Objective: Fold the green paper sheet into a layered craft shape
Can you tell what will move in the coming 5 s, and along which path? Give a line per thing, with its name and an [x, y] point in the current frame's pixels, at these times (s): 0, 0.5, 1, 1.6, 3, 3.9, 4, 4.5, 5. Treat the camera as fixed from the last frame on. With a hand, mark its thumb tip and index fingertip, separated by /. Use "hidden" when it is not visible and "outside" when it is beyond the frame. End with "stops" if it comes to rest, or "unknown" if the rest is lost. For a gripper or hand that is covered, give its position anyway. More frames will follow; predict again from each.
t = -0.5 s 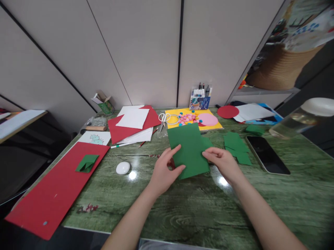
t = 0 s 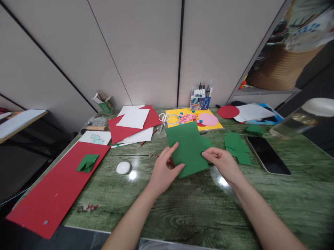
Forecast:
large green paper sheet: [187, 149] [187, 146] [187, 145] [185, 142] [194, 150] [196, 179] [197, 189] [195, 195] [194, 193]
left hand: [182, 164]/[179, 143] [182, 164]/[183, 149] [182, 164]/[182, 148] [182, 163]/[181, 146] [187, 171]/[190, 152] [181, 161]/[177, 145] [178, 157]/[175, 143] [186, 163]/[180, 170] [188, 166]/[183, 171]
right hand: [202, 154]/[204, 158] [203, 153]/[205, 158] [202, 153]/[204, 159] [202, 153]/[204, 156] [208, 150]/[205, 156] [200, 161]/[206, 173] [198, 166]/[208, 178] [190, 173]/[194, 179] [190, 171]/[190, 176]

